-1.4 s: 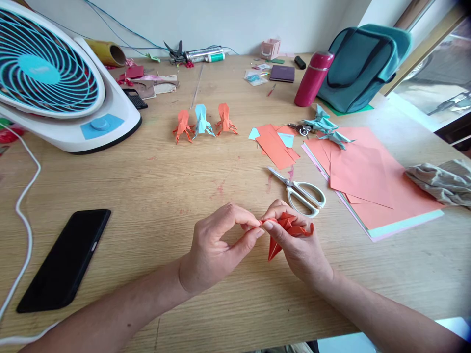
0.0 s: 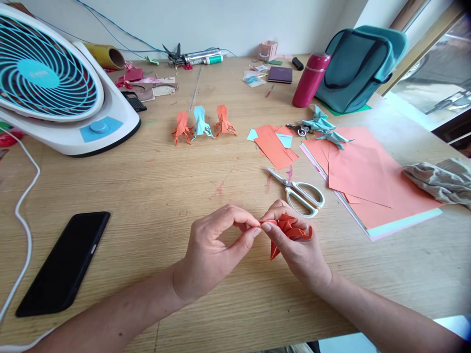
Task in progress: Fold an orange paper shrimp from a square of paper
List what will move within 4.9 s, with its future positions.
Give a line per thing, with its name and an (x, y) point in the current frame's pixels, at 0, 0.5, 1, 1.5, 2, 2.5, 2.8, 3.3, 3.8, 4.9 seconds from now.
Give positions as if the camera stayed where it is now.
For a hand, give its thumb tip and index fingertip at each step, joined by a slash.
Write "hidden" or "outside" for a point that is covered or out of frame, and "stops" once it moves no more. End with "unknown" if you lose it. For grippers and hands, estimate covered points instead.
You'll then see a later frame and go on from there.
orange origami shrimp: (286, 231) (287, 231) (289, 230) (287, 231) (284, 228) (284, 230) (285, 230) (287, 228) (284, 227) (280, 223)
left hand: (254, 227)/(258, 230) (251, 227)/(260, 232) (252, 226)/(264, 229) (252, 224)/(257, 233) (252, 227)/(262, 230) (254, 226)/(264, 228) (256, 226)/(265, 226) (252, 224)/(256, 229) (251, 219)/(254, 227) (247, 220)/(258, 227)
right hand: (259, 224)/(261, 229) (258, 226)/(261, 229) (261, 220)/(259, 227) (256, 225)/(258, 231) (260, 220)/(261, 230) (263, 218)/(263, 226) (265, 219)/(264, 226) (262, 222)/(262, 229) (261, 219)/(258, 224) (261, 218)/(258, 220)

